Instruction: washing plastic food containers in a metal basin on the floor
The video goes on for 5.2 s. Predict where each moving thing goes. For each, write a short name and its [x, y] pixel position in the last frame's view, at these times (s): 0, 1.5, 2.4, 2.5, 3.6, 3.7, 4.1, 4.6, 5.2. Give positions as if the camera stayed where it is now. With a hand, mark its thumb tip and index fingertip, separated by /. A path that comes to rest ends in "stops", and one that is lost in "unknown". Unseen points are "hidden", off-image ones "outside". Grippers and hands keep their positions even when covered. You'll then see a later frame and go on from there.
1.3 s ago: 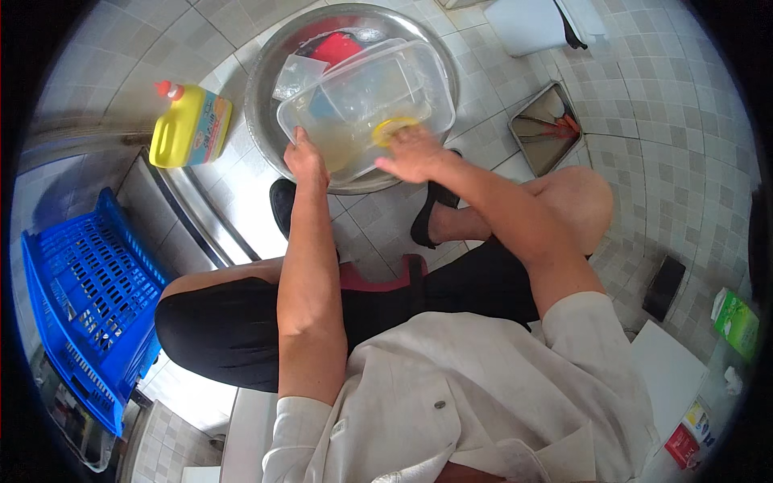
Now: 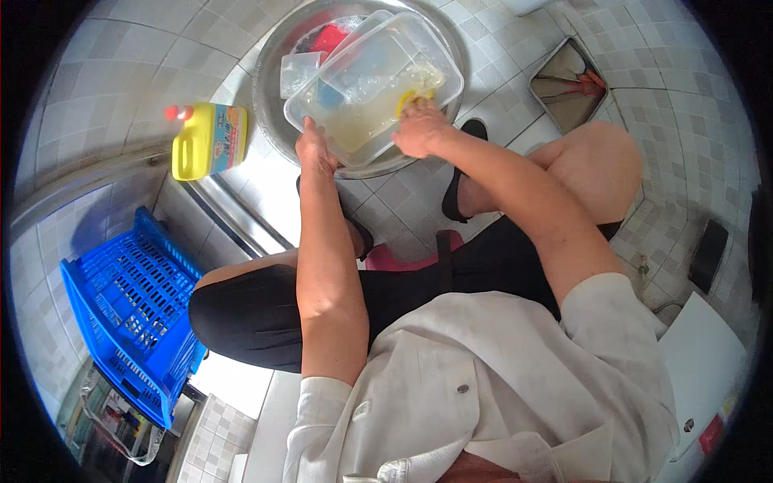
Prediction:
large clear plastic container: [374, 89] [362, 80] [374, 78] [375, 78] [377, 81] [378, 78] [376, 81] [383, 75] [384, 82]
yellow scrubbing cloth: [414, 101] [332, 126] [419, 72] [422, 61] [361, 144] [366, 141] [429, 105] [413, 81] [420, 125]
left hand: [307, 118]/[317, 126] [279, 120]/[300, 120] [315, 119]/[315, 117] [316, 118]/[314, 116] [363, 111]/[357, 107] [360, 111]/[361, 110] [359, 113]/[356, 109] [342, 106]/[331, 97] [337, 102]/[323, 90]
right hand: [398, 132]/[410, 107] [321, 158]/[327, 152] [409, 106]/[418, 85] [416, 96]/[422, 73] [361, 150]/[367, 142] [366, 158]/[374, 150] [425, 131]/[430, 108] [436, 94]/[425, 81] [436, 133]/[431, 123]

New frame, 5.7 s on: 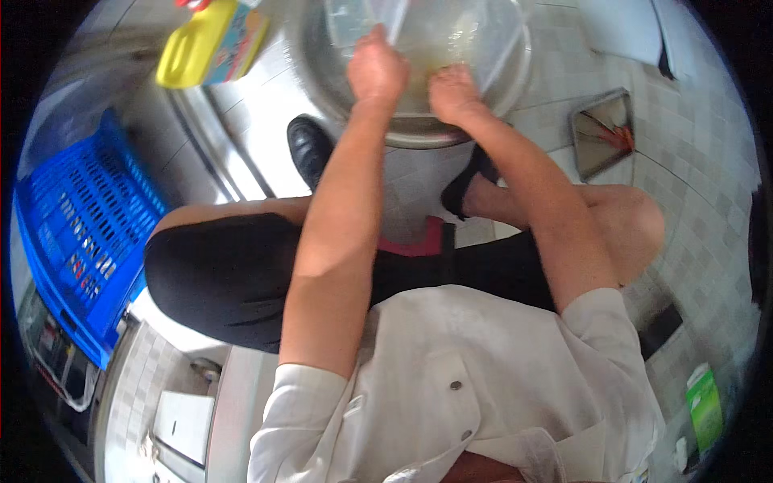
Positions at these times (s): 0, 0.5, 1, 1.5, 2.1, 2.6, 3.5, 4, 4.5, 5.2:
large clear plastic container: [447, 48] [445, 42] [429, 43] [445, 39] [442, 45] [439, 41] [427, 44] [434, 37] [435, 42] [428, 38]
yellow scrubbing cloth: [435, 77] [463, 98] [450, 84] [495, 19] [461, 70] outside [404, 43] [467, 81] outside [386, 53]
left hand: [393, 52]/[381, 26] [384, 52]/[377, 32] [377, 64]/[371, 46] [381, 56]/[378, 45] [380, 63]/[377, 52] [379, 69]/[375, 53] [381, 72]/[375, 61] [378, 67]/[371, 55] [380, 78]/[380, 63] [385, 65]/[388, 69]
right hand: [440, 90]/[440, 84] [465, 128]/[473, 117] [420, 100]/[438, 94] [490, 81]/[496, 38] [446, 93]/[450, 78] [402, 28]/outside [399, 70]/[386, 50] [437, 107]/[445, 95] [432, 3]/outside [393, 54]/[378, 60]

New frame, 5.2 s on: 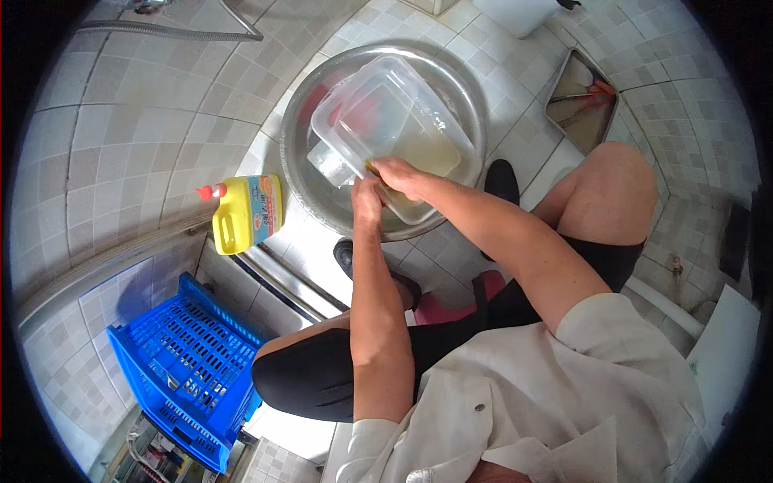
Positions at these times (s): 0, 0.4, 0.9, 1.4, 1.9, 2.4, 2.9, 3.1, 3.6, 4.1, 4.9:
yellow scrubbing cloth: [372, 165] [420, 179] [419, 194] [402, 190] [452, 120] [404, 175] [371, 157] [342, 174] [424, 170] [485, 101] [446, 148]
left hand: [375, 176]/[380, 177] [371, 167]/[373, 173] [350, 146]/[333, 152] [362, 184]/[357, 190] [354, 189]/[352, 189] [353, 195]/[351, 193] [356, 194]/[355, 192] [353, 196]/[351, 191] [352, 190]/[354, 191] [370, 187]/[370, 185] [365, 186]/[360, 183]
right hand: [377, 164]/[370, 173] [412, 194]/[423, 188] [426, 209]/[426, 203] [394, 209]/[406, 202] [431, 155]/[436, 139] [407, 194]/[405, 184] [380, 173]/[374, 154] [352, 187]/[346, 174] [429, 180]/[431, 173] [496, 90]/[490, 96] [444, 122]/[436, 133]

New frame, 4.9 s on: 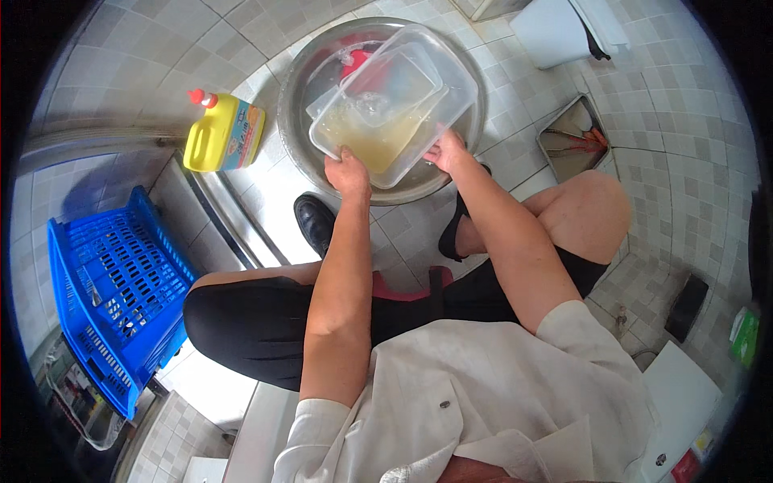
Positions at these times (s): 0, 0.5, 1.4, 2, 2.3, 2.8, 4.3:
large clear plastic container: [393, 106] [393, 102] [359, 97] [352, 93] [348, 94] [358, 99] [356, 107]
yellow scrubbing cloth: [432, 140] [438, 124] [429, 124] [412, 129] [411, 151] hidden [446, 84]
left hand: [346, 149]/[341, 146] [340, 148]/[339, 147] [342, 151]/[347, 149] [343, 150]/[357, 149] [353, 149]/[364, 148] [358, 154]/[366, 154] [314, 154]/[307, 147]
right hand: [440, 115]/[427, 124] [438, 110]/[432, 109] [425, 132]/[437, 131] [417, 113]/[409, 122] [425, 110]/[401, 129] [419, 131]/[384, 138] [442, 92]/[441, 91]

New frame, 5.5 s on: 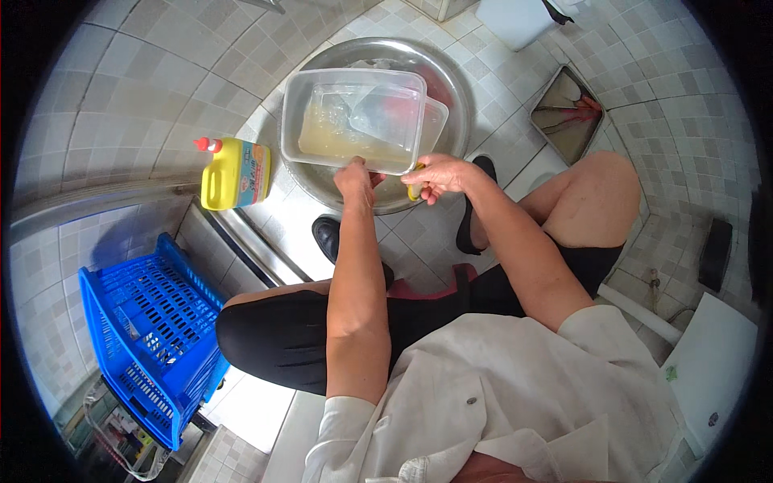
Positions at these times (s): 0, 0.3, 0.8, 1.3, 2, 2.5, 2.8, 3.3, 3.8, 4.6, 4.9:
large clear plastic container: [354, 120] [349, 120] [337, 128] [321, 120] [345, 127] [350, 123] [345, 116] [340, 116] [360, 122] [376, 136] [372, 135]
yellow scrubbing cloth: [415, 181] [422, 144] hidden hidden hidden [424, 154] [397, 183] [404, 177] [438, 115] [413, 110] [420, 137]
left hand: [360, 157]/[365, 158] [337, 156]/[343, 162] [310, 169]/[314, 180] [304, 169]/[305, 176] [317, 166]/[318, 175] [331, 167]/[333, 173] [330, 164]/[330, 167] [331, 164]/[330, 165] [335, 164]/[335, 169] [336, 161]/[337, 162] [331, 160]/[329, 158]
right hand: [403, 176]/[409, 179] [411, 152]/[413, 147] [407, 132]/[408, 124] [415, 169]/[412, 164] [411, 112]/[405, 117] [424, 138]/[424, 141] [398, 164]/[397, 164] [397, 158]/[399, 157] [425, 132]/[428, 120] [404, 74]/[395, 98] [417, 87]/[402, 124]

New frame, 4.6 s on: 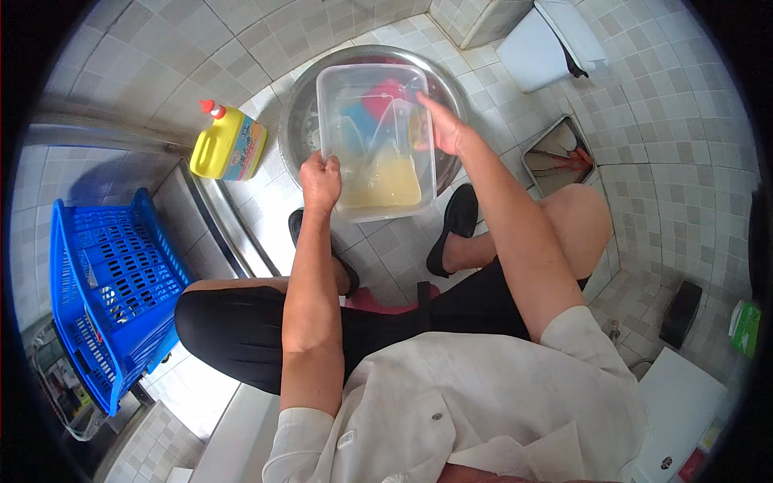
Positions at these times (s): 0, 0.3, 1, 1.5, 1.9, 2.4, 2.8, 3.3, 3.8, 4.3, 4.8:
large clear plastic container: [377, 141] [373, 140] [367, 141] [338, 135] [350, 134] [354, 141] [361, 141] [361, 143] [363, 146] [361, 149] [363, 153]
yellow scrubbing cloth: [418, 126] [418, 153] [403, 167] [407, 158] [410, 152] [378, 93] [356, 97] [374, 104] [376, 115] [365, 107] [387, 103]
left hand: [334, 156]/[333, 157] [329, 153]/[327, 152] [323, 157]/[324, 155] [297, 154]/[294, 159] [306, 149]/[304, 152] [309, 160]/[309, 158] [319, 165]/[323, 157] [325, 162]/[325, 151] [325, 169]/[325, 156] stops
right hand: [419, 90]/[403, 111] [428, 105]/[403, 137] [413, 129]/[391, 152] [374, 178]/[373, 168] [401, 141]/[401, 141] [377, 117]/[375, 108] [364, 117]/[360, 102] [375, 131]/[375, 129] [377, 151]/[378, 141] [380, 116]/[380, 105] [397, 103]/[397, 94]

